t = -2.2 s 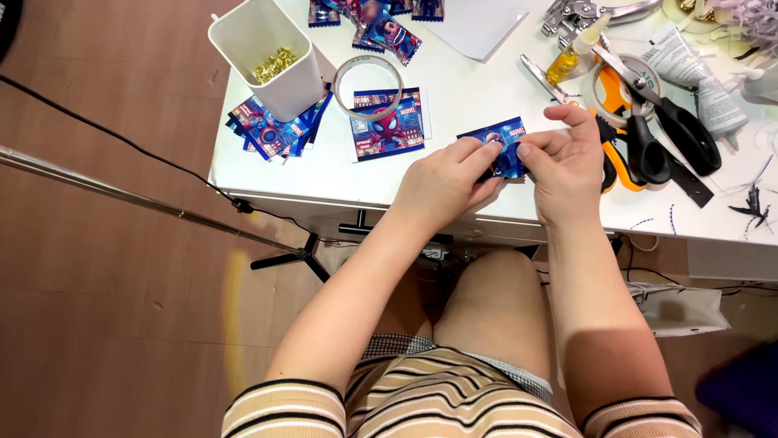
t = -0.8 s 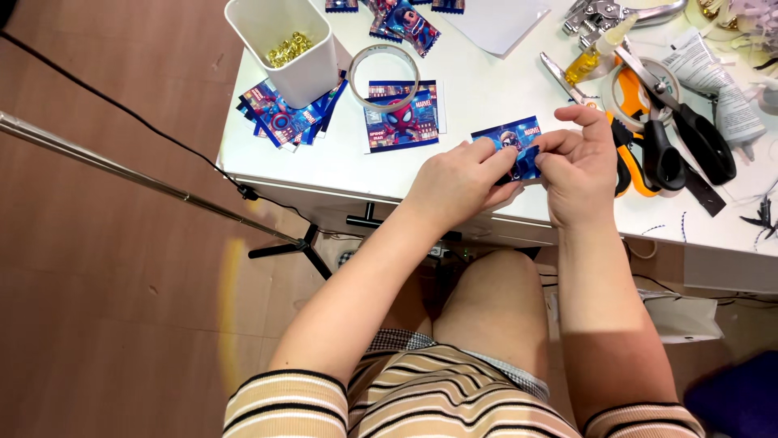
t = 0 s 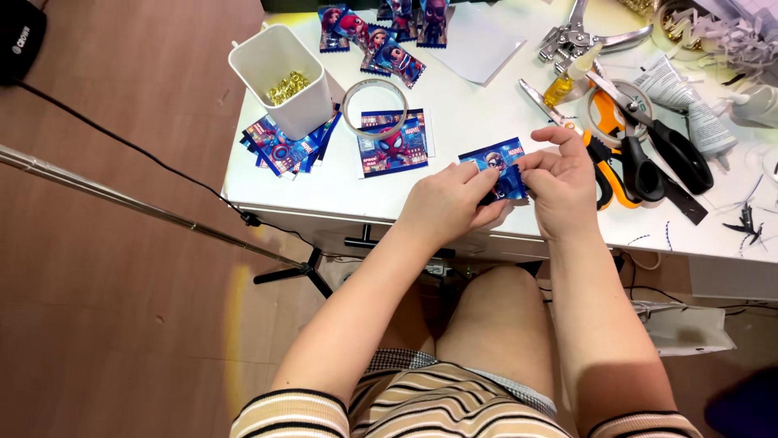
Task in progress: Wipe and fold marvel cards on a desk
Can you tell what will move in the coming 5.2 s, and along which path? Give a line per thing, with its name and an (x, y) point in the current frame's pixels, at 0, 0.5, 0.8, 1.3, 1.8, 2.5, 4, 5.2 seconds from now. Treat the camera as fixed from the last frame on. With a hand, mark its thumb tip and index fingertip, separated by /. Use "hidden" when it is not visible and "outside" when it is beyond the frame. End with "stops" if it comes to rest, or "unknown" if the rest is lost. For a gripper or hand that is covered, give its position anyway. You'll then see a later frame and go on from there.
small blue crimped Marvel packet: (508, 184) (508, 185) (505, 177) (502, 177) (496, 175) (489, 172) (481, 166) (460, 132)
left hand: (505, 200)/(496, 174) (506, 201)/(496, 177) (504, 195)/(492, 168) (504, 194)/(492, 168) (501, 182)/(482, 157) (498, 181)/(481, 157) (475, 150)/(485, 172) (456, 132)/(479, 140)
right hand: (527, 177)/(534, 136) (514, 170)/(532, 137) (514, 184)/(535, 140) (506, 170)/(507, 172) (530, 186)/(507, 156) (524, 188)/(494, 154) (490, 191)/(485, 142) (476, 202)/(461, 157)

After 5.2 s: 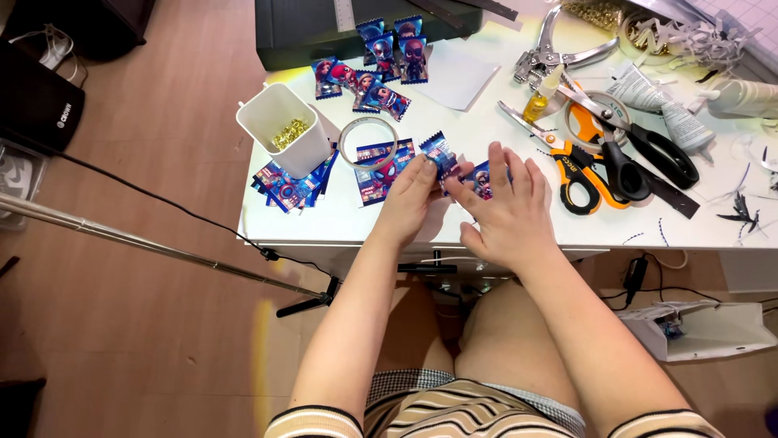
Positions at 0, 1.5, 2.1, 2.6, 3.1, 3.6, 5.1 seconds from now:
small blue crimped Marvel packet: (440, 158) (454, 170) (458, 172) (447, 160) (427, 105) hidden hidden
left hand: (435, 159)/(458, 163) (445, 167)/(460, 179) (448, 170)/(458, 175) (437, 156)/(457, 163) (420, 104)/(421, 101) (438, 114)/(460, 82) (466, 191)/(479, 177)
right hand: (466, 219)/(444, 180) (471, 215)/(452, 168) (479, 212)/(462, 164) (475, 215)/(452, 173) (532, 194)/(528, 145) (530, 194)/(510, 156) (487, 226)/(498, 184)

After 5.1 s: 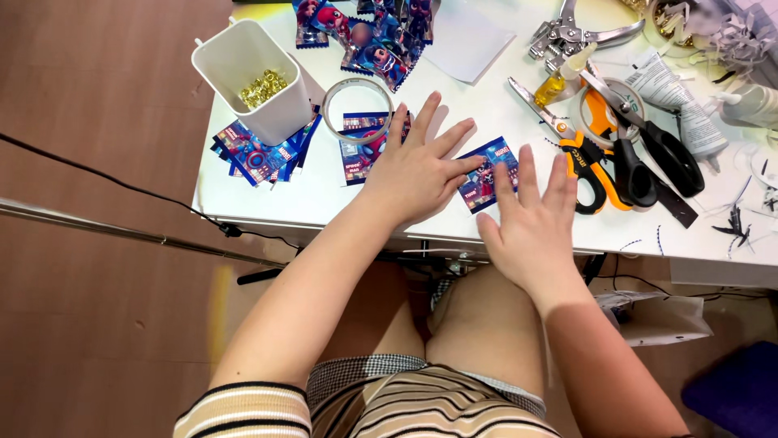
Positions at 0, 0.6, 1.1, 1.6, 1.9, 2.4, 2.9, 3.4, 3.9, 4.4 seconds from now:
flat blue Marvel hero card: (486, 175) (462, 135) (439, 126) (432, 122) (429, 122) (430, 122) (429, 123) (435, 124) stops
flat blue Spider-Man card: (366, 155) (355, 159) (346, 162) stops
left hand: (467, 176)/(481, 161) (448, 152)/(447, 124) (436, 150)/(430, 116) (436, 149)/(424, 111) (433, 147)/(422, 110) (436, 147)/(423, 109) (436, 149)/(424, 112) stops
right hand: (483, 217)/(500, 171) (482, 252)/(461, 227) (500, 244)/(473, 227) (479, 212)/(466, 183) (477, 226)/(465, 195) (468, 192)/(460, 178) (470, 187)/(477, 189) (469, 188)/(477, 191) (473, 177)/(481, 181) (469, 186)/(479, 188)

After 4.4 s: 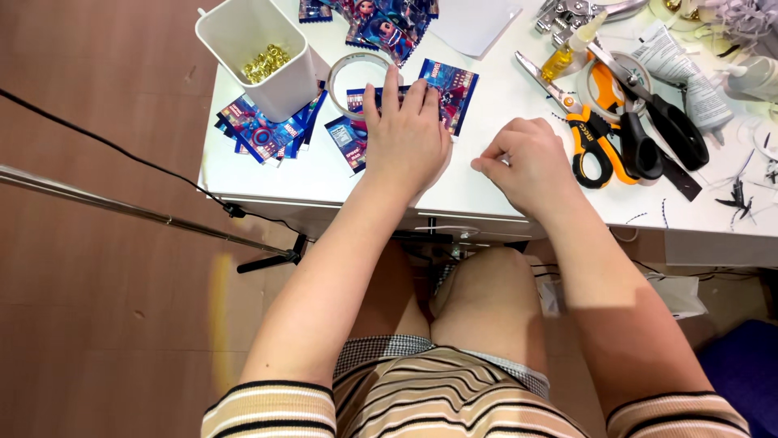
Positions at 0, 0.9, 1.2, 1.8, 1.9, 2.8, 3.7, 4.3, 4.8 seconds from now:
flat blue Marvel hero card: (446, 95) (429, 88) (428, 78) (432, 77) (431, 77) (436, 62) (481, 118) (473, 132) (473, 132)
left hand: (443, 126)/(433, 90) (456, 126)/(435, 99) (437, 109)/(432, 115) (424, 98)/(424, 108) (424, 98)/(424, 107) (412, 92)/(416, 86) (486, 151)/(480, 152) (473, 191)/(475, 160) (475, 223)/(474, 173)
right hand: (475, 163)/(485, 164) (520, 152)/(511, 136) (539, 149)/(547, 147) (555, 156)/(561, 143) (560, 164)/(560, 142) (454, 131)/(461, 98) (500, 214)/(532, 169) (522, 170)/(524, 137) (469, 183)/(487, 132)

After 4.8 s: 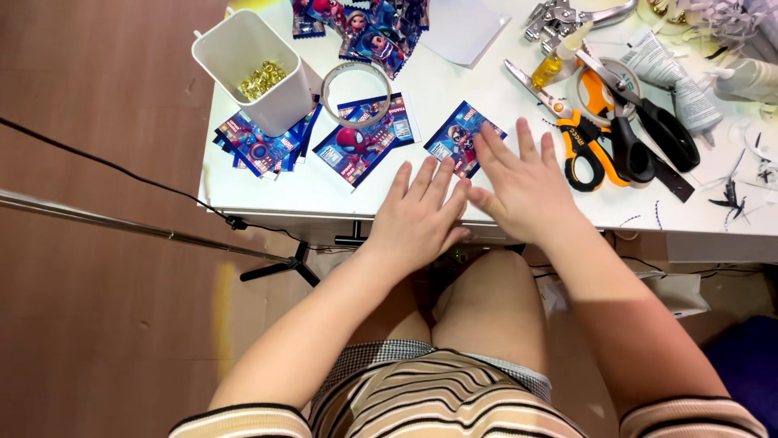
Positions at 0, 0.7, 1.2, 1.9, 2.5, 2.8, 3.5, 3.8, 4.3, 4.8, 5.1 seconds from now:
left hand: (469, 230)/(467, 182) (468, 217)/(454, 191) (463, 219)/(446, 201) (461, 222)/(447, 202) (467, 219)/(460, 186) (472, 222)/(459, 188) (465, 216)/(454, 192) stops
right hand: (460, 192)/(478, 140) (462, 247)/(475, 141) (458, 274)/(458, 172) (475, 278)/(467, 175) (453, 213)/(490, 119) (454, 237)/(482, 137) (442, 85)/(455, 29) (471, 41)/(471, 12) (484, 65)/(462, 35) (447, 95)/(421, 74) (464, 52)/(443, 13)

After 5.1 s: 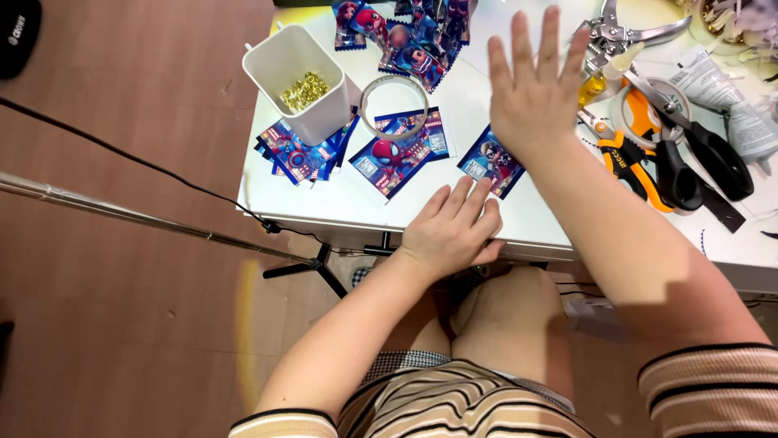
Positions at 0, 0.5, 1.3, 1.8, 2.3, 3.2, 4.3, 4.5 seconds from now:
flat blue Marvel hero card: (494, 162) (499, 171) (509, 185) (513, 163) (527, 175) (519, 185) stops
flat blue Spider-Man card: (390, 159) (390, 159) (390, 159) (390, 159) (390, 159) (408, 137) (413, 152) (415, 150)
left hand: (499, 233)/(490, 204) (500, 235)/(496, 203) (504, 238)/(483, 225) (472, 164)/(479, 133) (529, 154)/(527, 120) (470, 165)/(487, 155) (499, 193)/(487, 160) (495, 191)/(489, 152)
right hand: (508, 68)/(490, 30) (454, 113)/(451, 85) (582, 86)/(523, 87) (460, 232)/(488, 156) (457, 233)/(463, 181) (469, 242)/(476, 188) (501, 249)/(501, 219) (484, 241)/(498, 187)

